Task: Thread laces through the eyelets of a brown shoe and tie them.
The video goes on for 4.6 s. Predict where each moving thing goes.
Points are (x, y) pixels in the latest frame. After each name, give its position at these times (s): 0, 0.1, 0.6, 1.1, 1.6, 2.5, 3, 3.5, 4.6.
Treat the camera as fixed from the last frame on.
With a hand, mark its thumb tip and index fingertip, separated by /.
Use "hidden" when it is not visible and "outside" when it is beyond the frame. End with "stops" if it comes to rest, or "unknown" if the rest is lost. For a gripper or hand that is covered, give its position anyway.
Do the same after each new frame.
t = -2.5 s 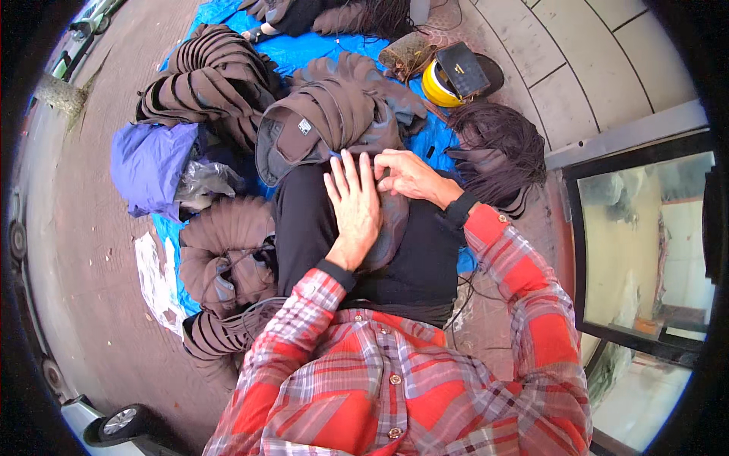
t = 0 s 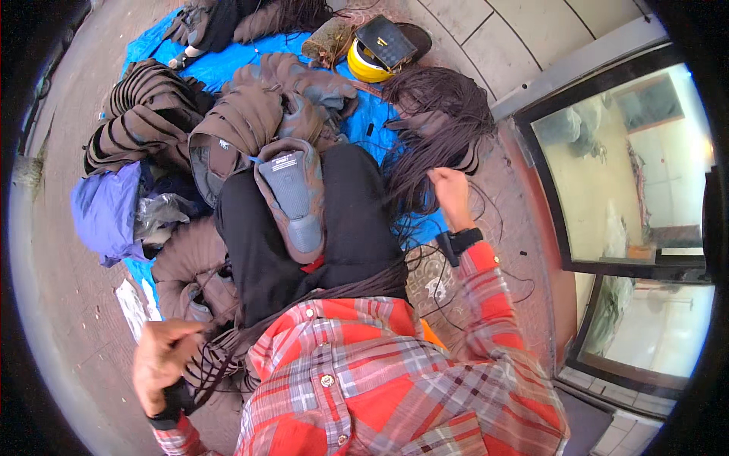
brown and grey shoe upper: (292, 198) (292, 198) (292, 198) (285, 198) (281, 200) (339, 210) (339, 210) (339, 210) (287, 200)
dark brown shoelace: (412, 196) (345, 249) (310, 271) (302, 272) (308, 271) (290, 223) (423, 208) (415, 206) (300, 221)
left hand: (193, 339)/(198, 328) (238, 341)/(242, 330) (272, 243)/(273, 231) (279, 228)/(282, 222) (289, 230)/(289, 220) (128, 251)/(118, 252) unknown
right hand: (431, 180)/(430, 180) (447, 164)/(438, 164) (322, 209)/(321, 207) (313, 222)/(311, 218) (316, 226)/(309, 220) (352, 246)/(356, 244) (498, 206)/(497, 206) (561, 210)/(562, 188) (320, 205)/(319, 202)

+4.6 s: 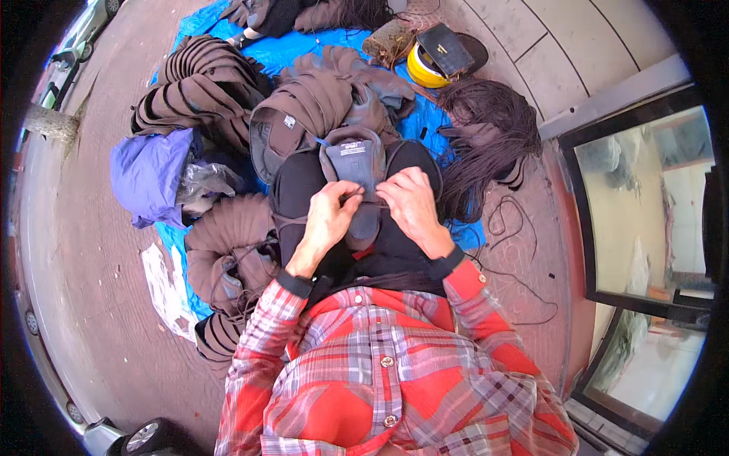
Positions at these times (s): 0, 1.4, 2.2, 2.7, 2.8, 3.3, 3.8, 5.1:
brown and grey shoe upper: (358, 182) (353, 156) (352, 152) (365, 184) (365, 184) (358, 187) (359, 182) (355, 194)
dark brown shoelace: (364, 205) hidden hidden (376, 206) (359, 201) (346, 204) (352, 210) (358, 202)
left hand: (356, 197)/(355, 190) (363, 196)/(364, 201) (450, 142)/(457, 138) (330, 150)/(337, 142) (338, 172)/(341, 173) (335, 204)/(336, 199) (346, 214)/(343, 215) (343, 171)/(344, 165)
right hand: (387, 194)/(386, 191) (356, 196)/(365, 170) (357, 198)/(370, 171) (424, 222)/(425, 213) (394, 198)/(392, 187) (353, 192)/(352, 188) (357, 198)/(350, 195) (356, 145)/(357, 143)

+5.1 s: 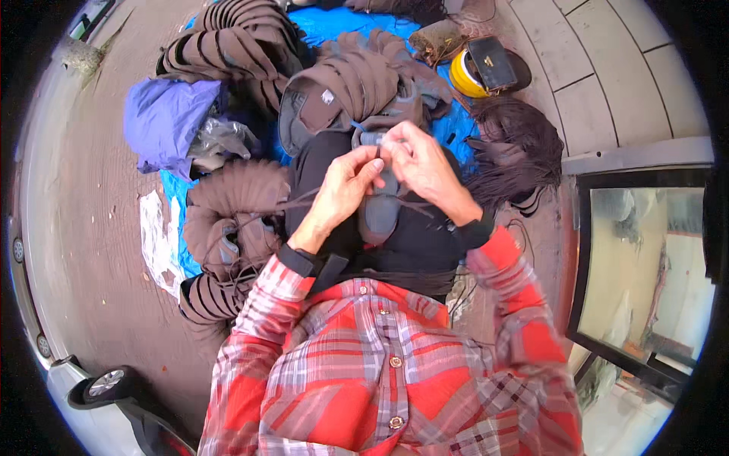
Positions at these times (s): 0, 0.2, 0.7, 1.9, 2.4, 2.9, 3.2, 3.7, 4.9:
brown and grey shoe upper: (380, 192) (380, 192) (380, 192) (382, 167) (384, 179) stops
dark brown shoelace: (382, 197) (382, 198) (381, 198) (389, 165) (388, 155) (384, 191) (386, 194) (387, 194) (379, 196)
left hand: (373, 162)/(375, 156) (369, 156)/(379, 153) (383, 169)/(390, 168) (374, 240)/(389, 224) (410, 200)/(415, 190) (275, 186)/(279, 193) (367, 179)/(370, 172) (392, 184)/(394, 185) (244, 139)/(260, 137)
right hand: (393, 140)/(394, 137) (401, 152)/(398, 144) (388, 163)/(384, 157) (663, 266)/(654, 268) (686, 207)/(674, 195) (582, 225)/(581, 220) (417, 188)/(417, 185) (406, 204)/(408, 195) (421, 211)/(431, 206)

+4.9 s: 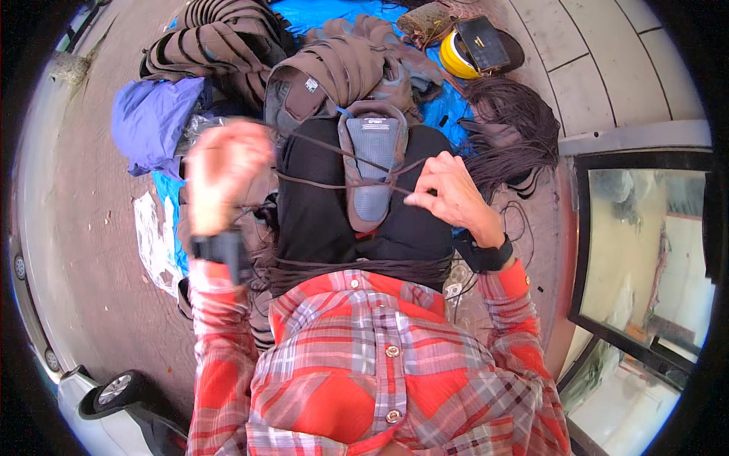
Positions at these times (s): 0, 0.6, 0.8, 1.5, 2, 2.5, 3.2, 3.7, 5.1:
dark brown shoelace: (367, 182) (360, 183) (364, 181) (359, 177) (368, 181) (370, 176) (375, 174) (387, 175) (362, 175)
left hand: (223, 134)/(240, 130) (128, 144)/(135, 138) (288, 148)/(298, 142) (347, 166)/(343, 166) (333, 170)/(324, 164) (299, 176)/(299, 153) (346, 175)/(351, 162) (380, 157)/(382, 147) (214, 151)/(216, 152)
right hand: (413, 196)/(423, 190) (305, 194)/(314, 190) (306, 238)/(304, 224) (361, 176)/(355, 159) (395, 134)/(395, 131) (491, 115)/(488, 115) (522, 137)/(523, 129) (404, 165)/(407, 159) (403, 187)/(408, 179)

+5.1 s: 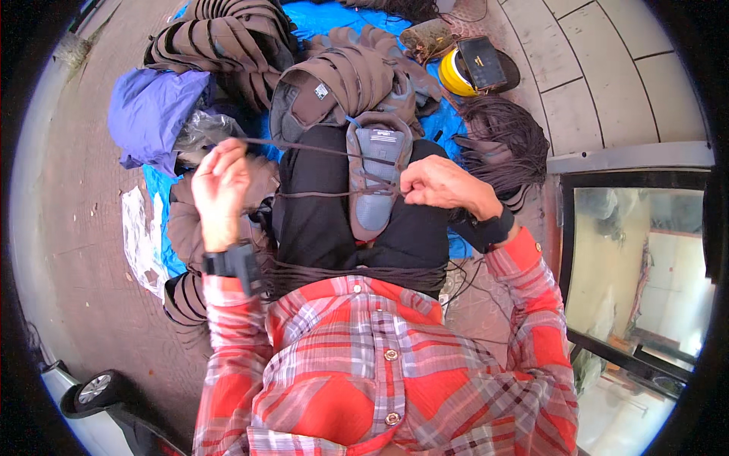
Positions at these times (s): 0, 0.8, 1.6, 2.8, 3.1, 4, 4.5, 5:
dark brown shoelace: (371, 184) (378, 181) (373, 182) (367, 184) (374, 181) (346, 180) (372, 184) (369, 181)
left hand: (224, 148)/(226, 148) (384, 140)/(390, 131) (365, 162)/(393, 141) (296, 174)/(296, 173) (356, 172)/(360, 151) (200, 179)/(203, 175) (307, 147)/(307, 133) (347, 160)/(345, 159)
right hand: (406, 198)/(412, 191) (561, 130)/(559, 121) (391, 163)/(391, 155) (384, 205)/(385, 202) (391, 166)/(392, 153) (344, 163)/(341, 158) (304, 243)/(307, 239) (372, 154)/(369, 146)

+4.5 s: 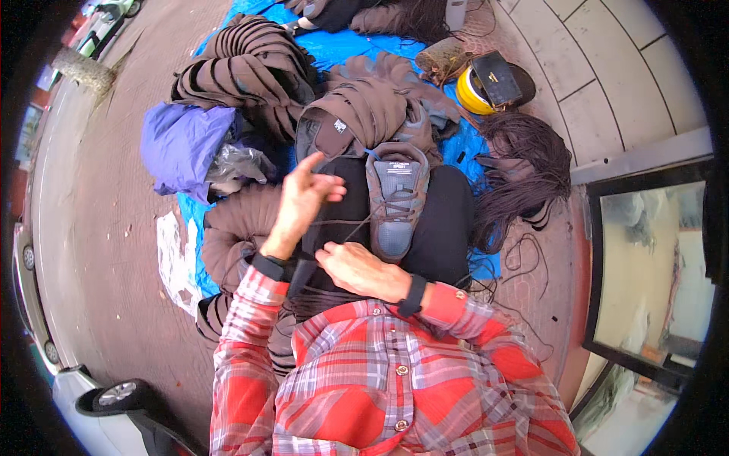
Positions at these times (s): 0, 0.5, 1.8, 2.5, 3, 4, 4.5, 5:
brown and grey shoe upper: (395, 201) (395, 202) (396, 202) (390, 205) (377, 188) (392, 199) stops
dark brown shoelace: (390, 212) (387, 209) (397, 207) (380, 218) (328, 218) (390, 205) (387, 210) (392, 207)
left hand: (327, 179)/(327, 165) (366, 189)/(365, 188) (352, 197)/(353, 183) (334, 222)/(341, 216) (343, 171)/(348, 165) (317, 178)/(321, 178) (370, 215)/(366, 213) (371, 211)/(369, 210)
right hand: (326, 269)/(330, 265) (388, 183)/(386, 175) (506, 115)/(500, 117) (395, 210)/(389, 208) (347, 218)/(353, 224) (320, 318)/(318, 308) (395, 220)/(394, 206) (393, 226)/(389, 206)

